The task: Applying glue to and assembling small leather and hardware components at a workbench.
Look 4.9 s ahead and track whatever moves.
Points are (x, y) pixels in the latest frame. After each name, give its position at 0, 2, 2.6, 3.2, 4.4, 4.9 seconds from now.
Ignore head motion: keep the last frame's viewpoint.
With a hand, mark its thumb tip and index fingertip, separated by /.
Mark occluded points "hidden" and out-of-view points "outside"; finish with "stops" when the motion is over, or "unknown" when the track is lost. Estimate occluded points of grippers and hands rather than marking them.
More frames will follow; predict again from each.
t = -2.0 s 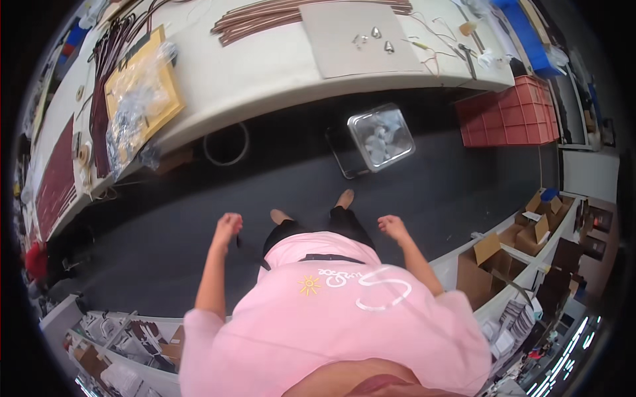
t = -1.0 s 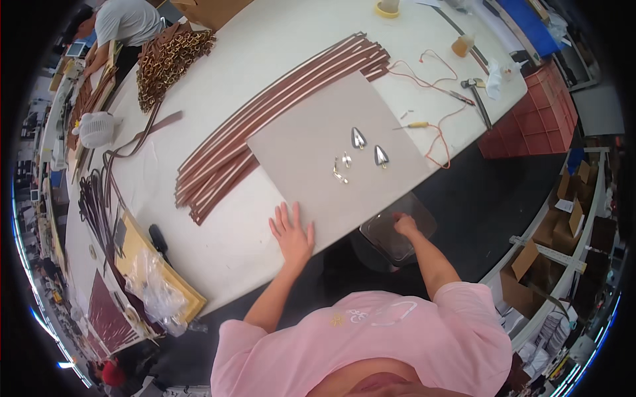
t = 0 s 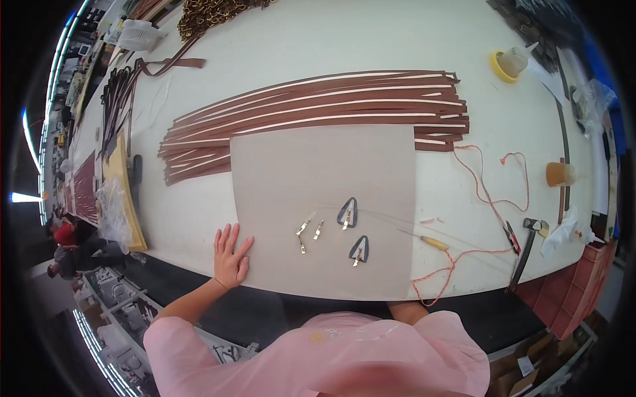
grey sheet: (324, 210) (324, 210) (334, 209) (303, 199) (216, 199) (216, 199)
triangular leather piece with metal hardware: (360, 250) (360, 250) (367, 245) (339, 236) (231, 228) (231, 228)
left hand: (245, 257)/(251, 237) (234, 211)/(225, 191) (245, 226)/(244, 211) (227, 220)/(229, 203) (177, 220)/(171, 202) (379, 359)/(412, 358)
right hand: (391, 242)/(395, 227) (455, 263)/(447, 258) outside outside (455, 43)/(455, 37) (463, 4)/(463, 1)

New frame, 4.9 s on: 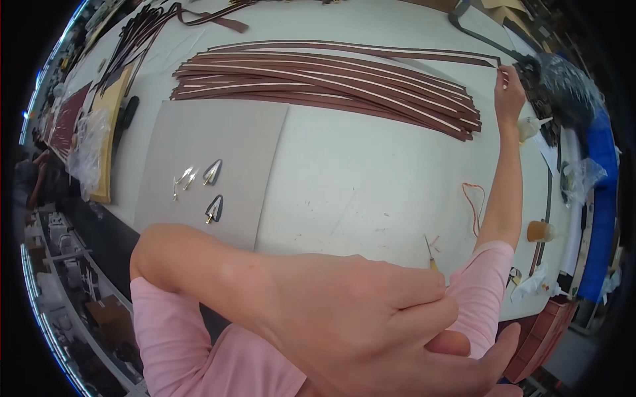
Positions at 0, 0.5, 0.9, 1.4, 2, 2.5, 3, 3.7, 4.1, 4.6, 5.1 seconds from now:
brown leather strap with white stripe: (353, 50) (380, 62) (398, 125) (304, 157) (282, 196) (288, 162) (319, 177) (286, 180) (286, 182) (294, 167) (339, 112)
left hand: (448, 344)/(477, 338) (394, 122)/(403, 136) (298, 37)/(312, 29) (87, 87)/(96, 65) (119, 98)/(126, 91) (132, 71)/(140, 65) (323, 225)/(352, 203) (347, 256)/(359, 248) (345, 256)/(351, 250) (364, 248)/(376, 239) (283, 102)/(301, 89)
right hand: (494, 67)/(495, 65) (537, 127)/(544, 127) (476, 264)/(482, 266) (433, 285)/(437, 285) (422, 303)/(420, 316) (418, 286)/(422, 287) (386, 269)/(390, 268) (416, 287)/(423, 287) (384, 285)/(387, 283) (408, 265)/(405, 256) (465, 184)/(459, 184)

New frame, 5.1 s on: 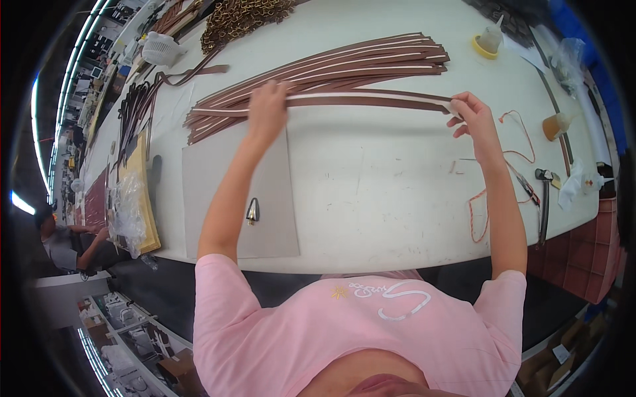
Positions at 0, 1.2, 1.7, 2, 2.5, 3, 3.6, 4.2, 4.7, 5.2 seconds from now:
grey sheet: (243, 194) (243, 194) (243, 194) (243, 194) (243, 194) (243, 194) (243, 194) (246, 194) (244, 193) (256, 162)
brown leather strap with white stripe: (333, 98) (361, 74) (361, 74) (361, 74) (361, 74) hidden hidden hidden hidden hidden
bundle of brown leather straps: (318, 69) (343, 64) (351, 61) (370, 57) (368, 58) (384, 55) (386, 43) stops
clear squeeze bottle in yellow tape roll: (488, 42) (488, 42) (488, 42) (487, 40) (512, 62) (542, 88) stops
triangular leather piece with metal hardware: (253, 210) (253, 210) (253, 210) (253, 210) (253, 210) (253, 210) (253, 210) (253, 210) (260, 210) (278, 173)
left hand: (279, 103)/(288, 87) (273, 89)/(274, 68) (272, 91)/(271, 71) (318, 87)/(315, 48) (344, 85)/(344, 47) (419, 76)/(407, 38) (211, 164)/(201, 157) (191, 225)/(191, 225) (193, 239)/(194, 227) (195, 219)/(195, 206)

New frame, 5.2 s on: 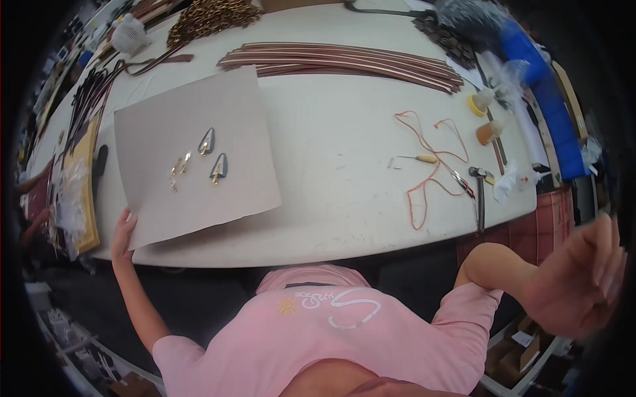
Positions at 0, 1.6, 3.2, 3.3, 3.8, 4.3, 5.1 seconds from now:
grey sheet: (197, 159) (382, 70) stops
awl with yellow handle: (421, 159) (421, 159) (519, 137) (457, 123) (457, 142) (444, 116) (455, 142)
triangular leather piece with metal hardware: (219, 168) (406, 81) (419, 81) (419, 81) (419, 81) (419, 81) (412, 78)
left hand: (134, 217)/(134, 205) (316, 70)/(314, 71) (392, 165)/(397, 164) (391, 160)/(396, 157) (373, 148)/(377, 146) (380, 146)/(380, 143) (383, 109)/(383, 108)

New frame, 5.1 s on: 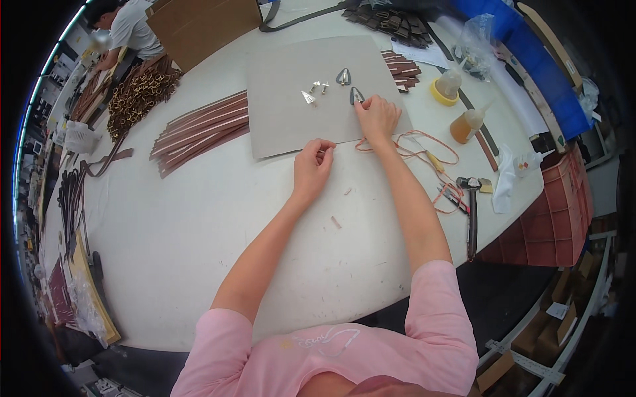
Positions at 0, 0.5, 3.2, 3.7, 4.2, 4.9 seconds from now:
triangular leather piece with metal hardware: (357, 96) (284, 198) (245, 288) stops
left hand: (329, 150)/(331, 148) (288, 200)/(308, 195) (253, 295)/(264, 296) (251, 295)/(262, 297) (246, 294)/(256, 299) (249, 293)/(263, 297)
right hand: (358, 104)/(367, 109) (304, 200)/(317, 200) (262, 270)/(263, 277) stops

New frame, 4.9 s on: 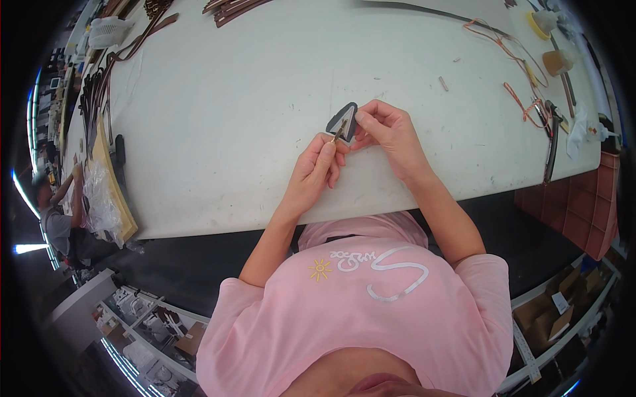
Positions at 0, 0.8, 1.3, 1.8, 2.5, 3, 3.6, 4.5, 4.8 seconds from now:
triangular leather piece with metal hardware: (343, 122) (343, 123) (343, 121) (342, 119) (328, 101) (327, 102) (311, 114) (317, 123) (319, 124)
amber glue bottle: (558, 63) (558, 63) (558, 63) (558, 63) (558, 63) (564, 75) (509, 89) (434, 86) (421, 90)
left hand: (330, 143)/(344, 153) (330, 144)/(341, 154) (328, 139)/(339, 152) (327, 137)/(336, 149) (315, 120)/(323, 132) (318, 121)/(329, 133) (297, 129)/(306, 144) (301, 136)/(307, 152) (301, 136)/(307, 153)
right hand: (359, 113)/(355, 120) (358, 114)/(355, 122) (360, 113)/(355, 122) (359, 111)/(354, 119) (533, 92)/(522, 93) (560, 65)/(567, 73) (561, 76)/(524, 27) (464, 65)/(455, 37) (444, 69)/(439, 48)

